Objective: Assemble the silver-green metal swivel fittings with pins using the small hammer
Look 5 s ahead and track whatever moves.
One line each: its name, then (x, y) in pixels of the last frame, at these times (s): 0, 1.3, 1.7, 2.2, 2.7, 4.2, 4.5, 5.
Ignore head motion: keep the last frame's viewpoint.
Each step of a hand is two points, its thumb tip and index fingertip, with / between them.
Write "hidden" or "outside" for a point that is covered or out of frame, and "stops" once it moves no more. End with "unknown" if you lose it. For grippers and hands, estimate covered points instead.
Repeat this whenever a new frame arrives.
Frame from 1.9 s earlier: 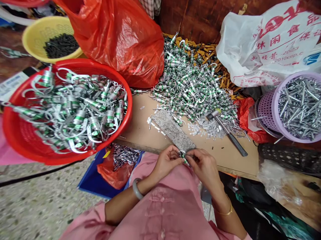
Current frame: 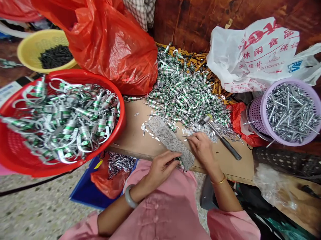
left hand: (178, 160)/(183, 155) (183, 163)/(181, 163) (180, 161)/(180, 162) (178, 162)/(178, 163) (177, 162)/(178, 164) (179, 167)/(171, 159) stops
right hand: (190, 140)/(187, 140) (191, 161)/(189, 160) (188, 160)/(185, 160) (185, 163)/(182, 164) (185, 166)/(182, 165) (192, 141)/(189, 138) (189, 154)/(187, 155) (182, 155)/(181, 157)

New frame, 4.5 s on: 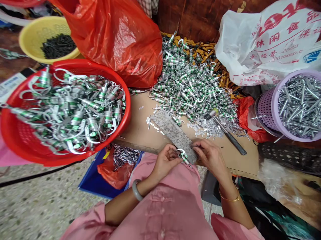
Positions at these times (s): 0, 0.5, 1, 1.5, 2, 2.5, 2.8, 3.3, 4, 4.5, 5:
small hammer with dark handle: (225, 131) (225, 131) (225, 131) (226, 130) (223, 160) (228, 139) (223, 133) stops
left hand: (185, 160)/(176, 152) (185, 160)/(176, 152) (185, 160)/(176, 153) (185, 159)/(176, 152) (185, 159)/(176, 152) (184, 159)/(184, 153) (183, 156)/(186, 156) (182, 157)/(183, 157) stops
right hand: (194, 148)/(192, 149) (187, 149)/(186, 150) (186, 154)/(182, 155) (219, 120)/(219, 119) (213, 157)/(207, 147) (217, 131)/(213, 125) (199, 136)/(197, 136) (202, 140)/(200, 137) (202, 135)/(198, 133) (190, 155)/(189, 155) (188, 160)/(186, 157)

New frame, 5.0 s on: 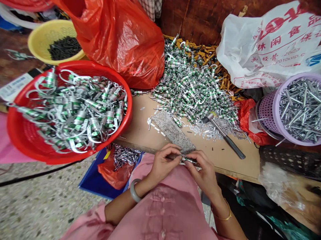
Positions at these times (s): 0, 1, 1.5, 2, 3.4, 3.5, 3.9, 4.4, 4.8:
small hammer with dark handle: (224, 135) (224, 135) (224, 135) (224, 135) (224, 135) (224, 135) (224, 135) (224, 143) (218, 165)
silver-green swivel fitting: (186, 159) (189, 169) (190, 172) (191, 173) (184, 159) stops
left hand: (182, 156)/(181, 158) (182, 166)/(184, 170) (186, 172)/(183, 175) (190, 170)/(187, 171) (185, 163)/(177, 154) stops
right hand: (187, 161)/(186, 158) (191, 169)/(188, 166) (190, 172)/(188, 169) (193, 170)/(192, 173) (188, 155)/(185, 156) (187, 155)/(185, 155) (200, 144)/(198, 142) (212, 135)/(208, 130) (206, 163)/(199, 154)

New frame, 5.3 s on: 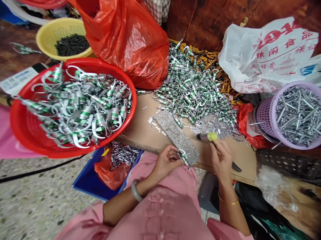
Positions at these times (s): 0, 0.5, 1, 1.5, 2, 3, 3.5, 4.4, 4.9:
small hammer with dark handle: (222, 151) (219, 141) (219, 141) (219, 141) (219, 141) (218, 167) (224, 155) (230, 136) (232, 134)
silver-green swivel fitting: (184, 159) (184, 159) (184, 159) (184, 158) (184, 159) (184, 160) (140, 138) hidden hidden
silver-green swivel fitting: hidden hidden hidden hidden hidden hidden hidden (172, 115) (184, 138)
left hand: (186, 163)/(177, 153) (186, 162)/(178, 153) (186, 163)/(178, 154) (185, 163)/(178, 153) (185, 162)/(178, 153) (186, 162)/(177, 153) (137, 144)/(145, 136) (173, 109)/(174, 106) (179, 141)/(184, 139)
right hand: (212, 147)/(207, 140) (190, 154)/(187, 152) (195, 155)/(191, 157) (190, 155)/(187, 157) (187, 156)/(188, 158) (206, 166)/(199, 156) (214, 146)/(212, 140) (220, 122)/(219, 118) (197, 133)/(195, 134)

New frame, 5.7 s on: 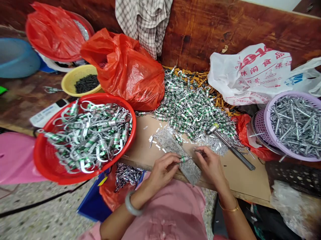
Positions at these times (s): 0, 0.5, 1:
silver-green swivel fitting: (184, 159) (189, 169) (194, 172)
left hand: (177, 165)/(182, 165) (182, 173)/(184, 168) (189, 172)/(190, 170)
right hand: (196, 152)/(193, 152) (196, 164)/(193, 164) (204, 168)/(201, 167)

